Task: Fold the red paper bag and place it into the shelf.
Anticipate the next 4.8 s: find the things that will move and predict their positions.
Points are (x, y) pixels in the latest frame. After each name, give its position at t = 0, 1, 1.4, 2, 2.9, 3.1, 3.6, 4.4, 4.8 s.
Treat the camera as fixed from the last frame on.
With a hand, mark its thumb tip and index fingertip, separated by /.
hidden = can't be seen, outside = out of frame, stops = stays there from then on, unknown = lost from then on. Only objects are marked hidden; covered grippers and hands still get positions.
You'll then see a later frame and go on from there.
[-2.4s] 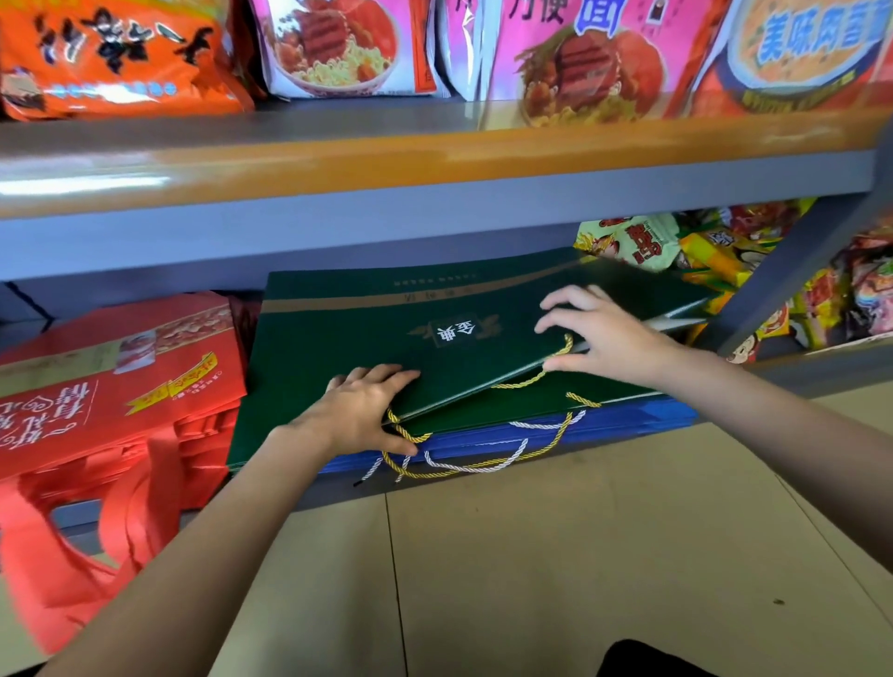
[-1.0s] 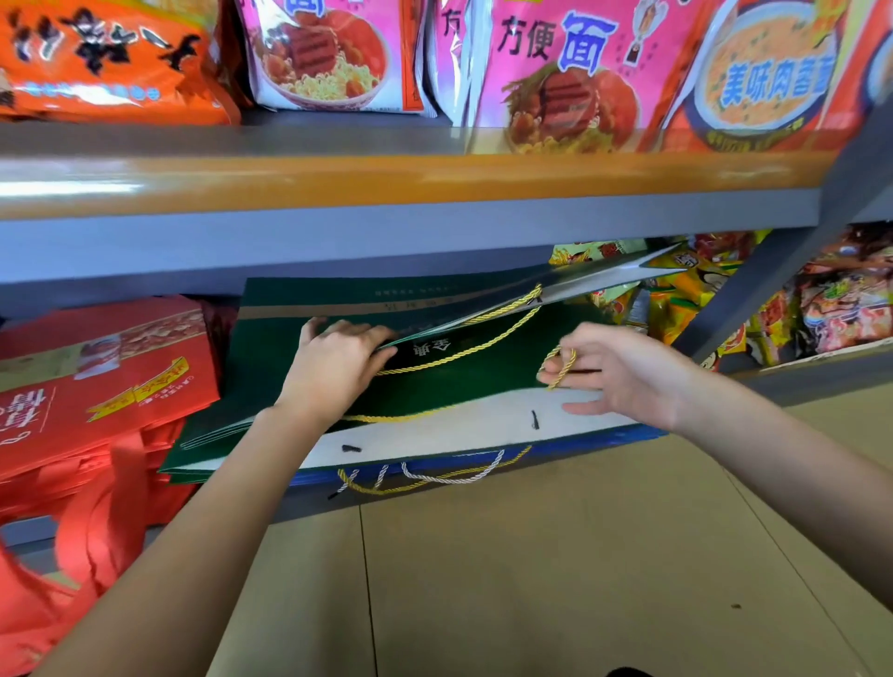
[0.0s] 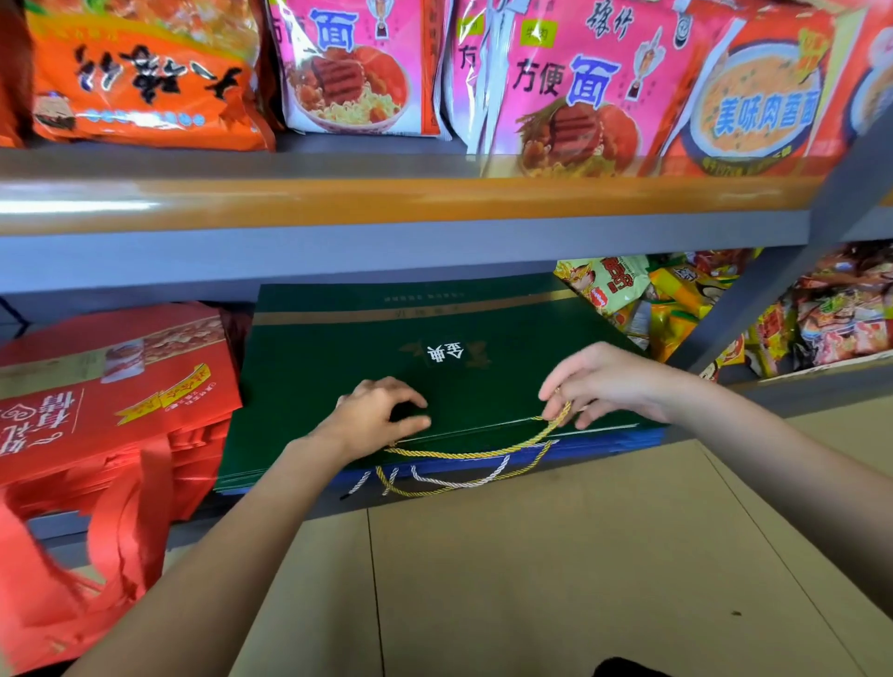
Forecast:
stack of green paper gift bags: (433, 366) (435, 333) (434, 365) (434, 362) (445, 343) (447, 316) (443, 331) (432, 328) (435, 314)
left hand: (440, 421)/(430, 402) (422, 328)/(417, 312) (426, 430)/(409, 412) (408, 436)/(414, 382) (412, 387)/(404, 359) (411, 341)/(392, 325) (410, 396)/(417, 333) (353, 377)/(367, 339) (364, 342)/(363, 315)
right hand: (558, 397)/(541, 402) (557, 375)/(535, 359) (524, 422)/(509, 359) (536, 416)/(517, 361) (554, 356)/(551, 312) (541, 426)/(542, 397) (533, 367)/(528, 305) (481, 431)/(480, 412) (492, 412)/(486, 403)

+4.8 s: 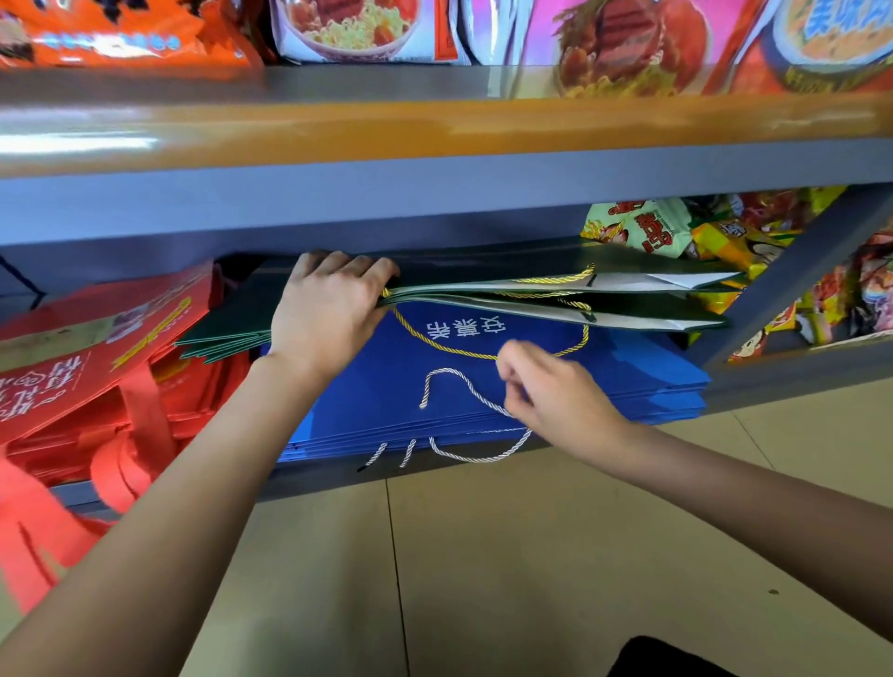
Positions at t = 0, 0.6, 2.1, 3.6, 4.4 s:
stack of green paper gift bags: (453, 276) (452, 280) (450, 329) (458, 315) (457, 323)
stack of blue paper gift bags: (463, 377) (463, 377) (463, 377) (492, 404) (483, 415)
left hand: (377, 307)/(375, 278) (376, 317)/(377, 289) (417, 438)/(406, 372) (419, 379)/(426, 350) (420, 386)/(419, 358)
right hand: (516, 383)/(510, 373) (489, 352)/(476, 341) (562, 399)/(535, 325) (598, 350)/(589, 284) (533, 448)/(535, 416)

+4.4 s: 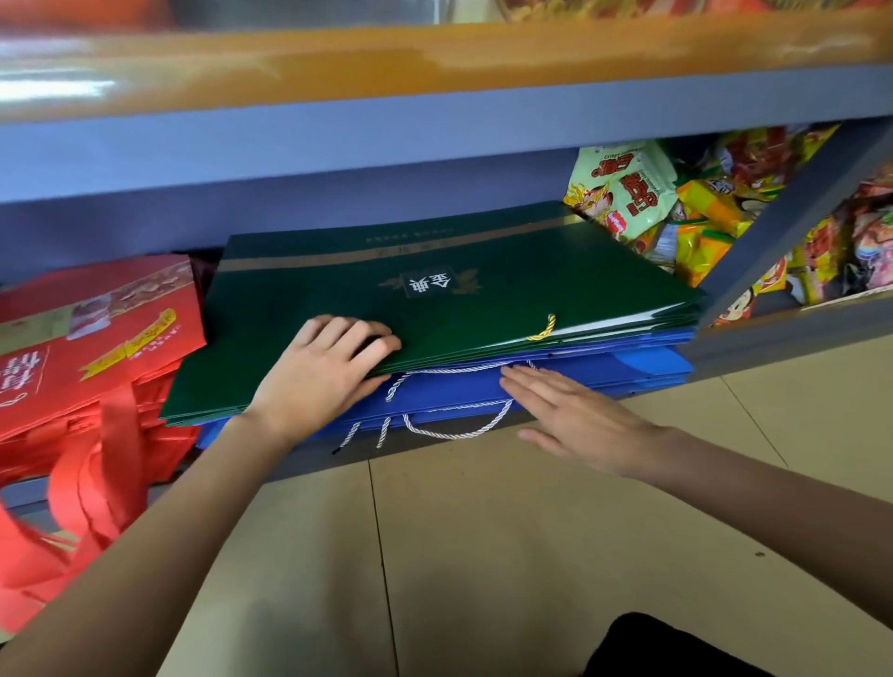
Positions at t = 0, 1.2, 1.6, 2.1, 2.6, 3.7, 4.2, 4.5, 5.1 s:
stack of green paper gift bags: (426, 296) (415, 262) (418, 269) (418, 272) (422, 261) (427, 291) (428, 269) stops
stack of blue paper gift bags: (453, 391) (431, 361) (432, 363) (440, 365) (444, 348) (460, 382) (458, 364) (459, 363) (460, 350)
left hand: (389, 363)/(388, 335) (372, 315)/(366, 282) (377, 333)/(375, 298) (376, 338)/(376, 302) (380, 360)/(353, 304) (378, 413)/(384, 337) (363, 348)/(358, 303) (368, 345)/(358, 302) (384, 336)/(378, 268)
right hand: (509, 422)/(514, 390) (505, 350)/(491, 328) (525, 403)/(519, 378) (527, 340)/(510, 262) (560, 299)/(536, 244) (563, 363)/(534, 302) (544, 339)/(525, 257) (545, 329)/(533, 249) (537, 301)/(526, 218)

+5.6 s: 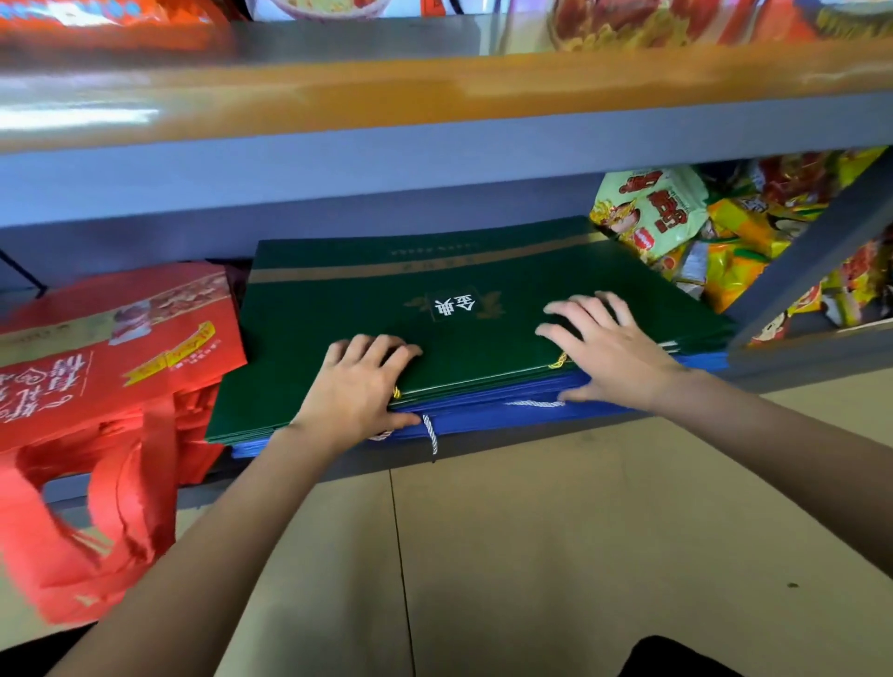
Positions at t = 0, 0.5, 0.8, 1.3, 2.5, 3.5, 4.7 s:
stack of green paper gift bags: (449, 314) (447, 287) (446, 286) (445, 292) (445, 301) (448, 318) (455, 316)
stack of blue paper gift bags: (481, 409) (471, 375) (475, 368) (480, 370) (471, 389) (488, 416) (515, 402)
left hand: (407, 436)/(402, 362) (400, 351)/(384, 308) (400, 344)/(382, 305) (402, 353)/(383, 313) (408, 369)/(387, 332) (479, 425)/(491, 336) (538, 411)/(548, 311)
right hand: (568, 410)/(550, 333) (534, 346)/(530, 294) (443, 437)/(407, 400) (444, 451)/(433, 420) (483, 431)/(469, 374) (602, 423)/(565, 322) (662, 373)/(662, 301)

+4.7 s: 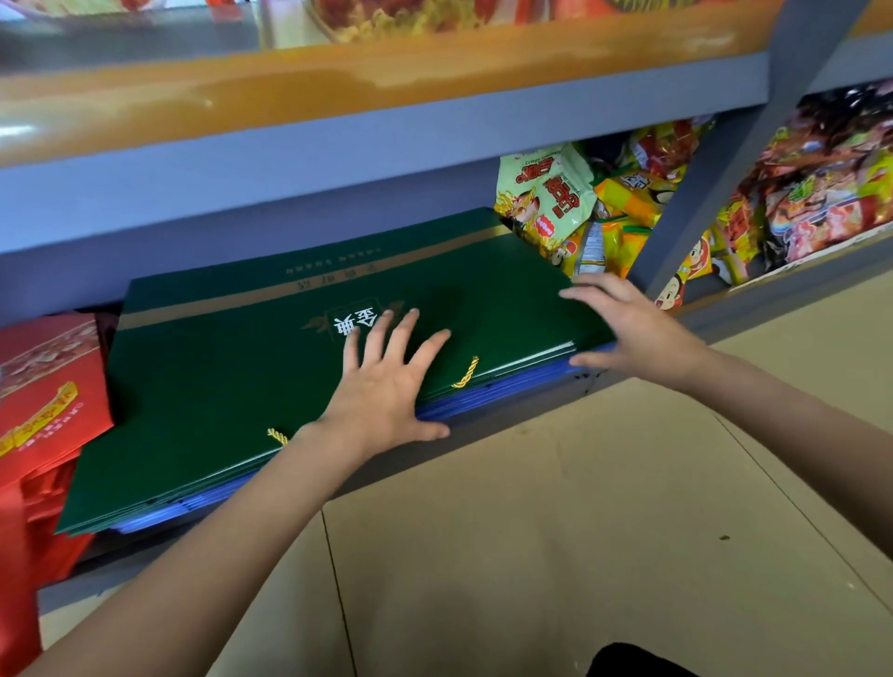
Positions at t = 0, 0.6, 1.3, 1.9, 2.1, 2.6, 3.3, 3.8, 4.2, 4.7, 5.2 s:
stack of green paper gift bags: (349, 335) (359, 334) (342, 333) (306, 340) (299, 342) (313, 343) (326, 343) (341, 343) (342, 338) (352, 338) (361, 337)
stack of blue paper gift bags: (433, 412) (339, 448) stops
red gift bag: (35, 398) (35, 398) (35, 398) outside outside outside stops
left hand: (450, 419)/(445, 315) (527, 368)/(501, 351) (292, 399)/(286, 369) (75, 484)/(83, 443) (94, 503)/(101, 433) (123, 548)/(131, 435) (171, 526)/(147, 411) (160, 529)/(146, 406) (296, 470)/(308, 390) (326, 447)/(319, 394) (379, 423)/(378, 349)
right hand: (565, 360)/(557, 288) (606, 343)/(599, 309) (395, 413)/(364, 343) (139, 524)/(84, 455) (140, 526)/(73, 464) (152, 520)/(94, 456) (206, 505)/(192, 413) (305, 480)/(255, 395) (383, 443)/(343, 357) (436, 417)/(406, 347) (498, 389)/(447, 311)

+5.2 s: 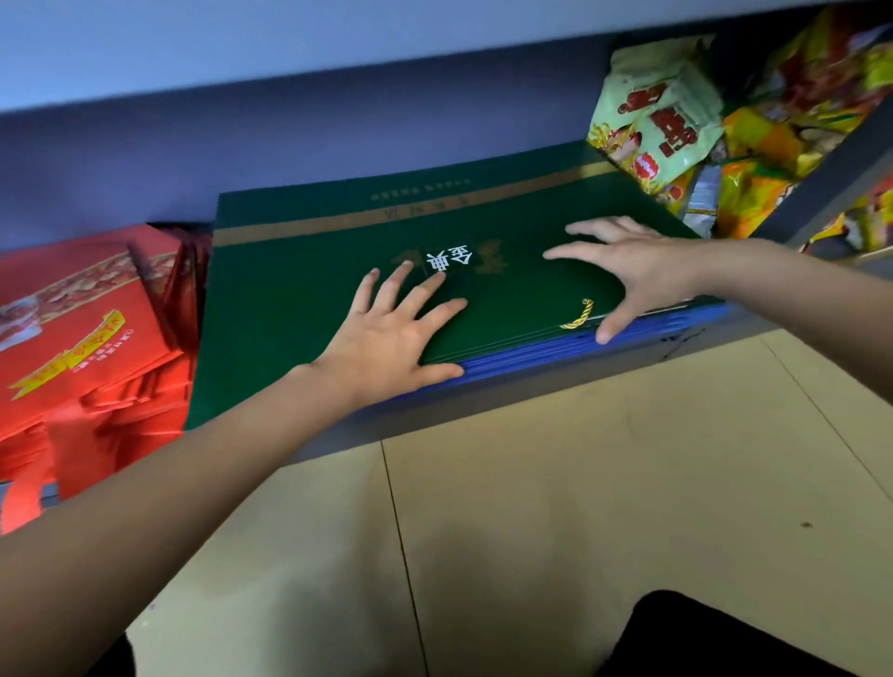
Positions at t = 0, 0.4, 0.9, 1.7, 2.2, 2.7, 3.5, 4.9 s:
left hand: (463, 363)/(464, 285) (473, 363)/(468, 297) (471, 308)/(458, 277) (453, 307)/(459, 277) (465, 367)/(471, 297) (464, 356)/(457, 336) (665, 341)/(661, 276) (632, 338)/(646, 262)
right hand: (591, 340)/(540, 251) (580, 319)/(563, 263) (584, 304)/(559, 245) (583, 291)/(574, 263) (601, 321)/(582, 266) (563, 325)/(558, 275) (766, 318)/(759, 276) (709, 322)/(685, 262)

